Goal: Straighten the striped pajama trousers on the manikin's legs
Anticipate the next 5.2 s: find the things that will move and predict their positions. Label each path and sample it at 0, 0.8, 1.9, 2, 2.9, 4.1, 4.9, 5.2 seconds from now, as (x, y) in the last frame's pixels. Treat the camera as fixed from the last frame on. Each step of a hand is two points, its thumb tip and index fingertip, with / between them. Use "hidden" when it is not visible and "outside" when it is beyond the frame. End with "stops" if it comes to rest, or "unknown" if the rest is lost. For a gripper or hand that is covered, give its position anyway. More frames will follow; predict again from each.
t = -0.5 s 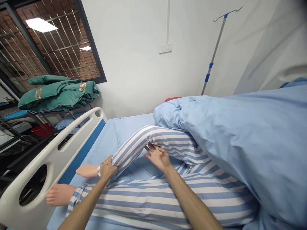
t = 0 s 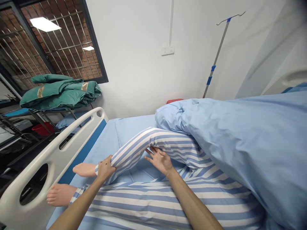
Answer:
manikin leg in striped pajamas: (148, 137) (142, 147) (153, 133) (152, 134) (147, 150) (147, 158) (145, 159) (143, 159)
left hand: (113, 166)/(114, 160) (97, 151)/(100, 146) (119, 162)/(120, 155) (115, 161)/(116, 154) (97, 161)/(101, 153) (96, 169)/(102, 161) (96, 170)/(101, 159) (94, 198)/(100, 183)
right hand: (160, 152)/(155, 146) (151, 154)/(147, 154) (162, 150)/(158, 142) (160, 150)/(156, 143) (145, 156)/(143, 156) (141, 164)/(141, 166) (116, 172)/(117, 158) (126, 184)/(126, 173)

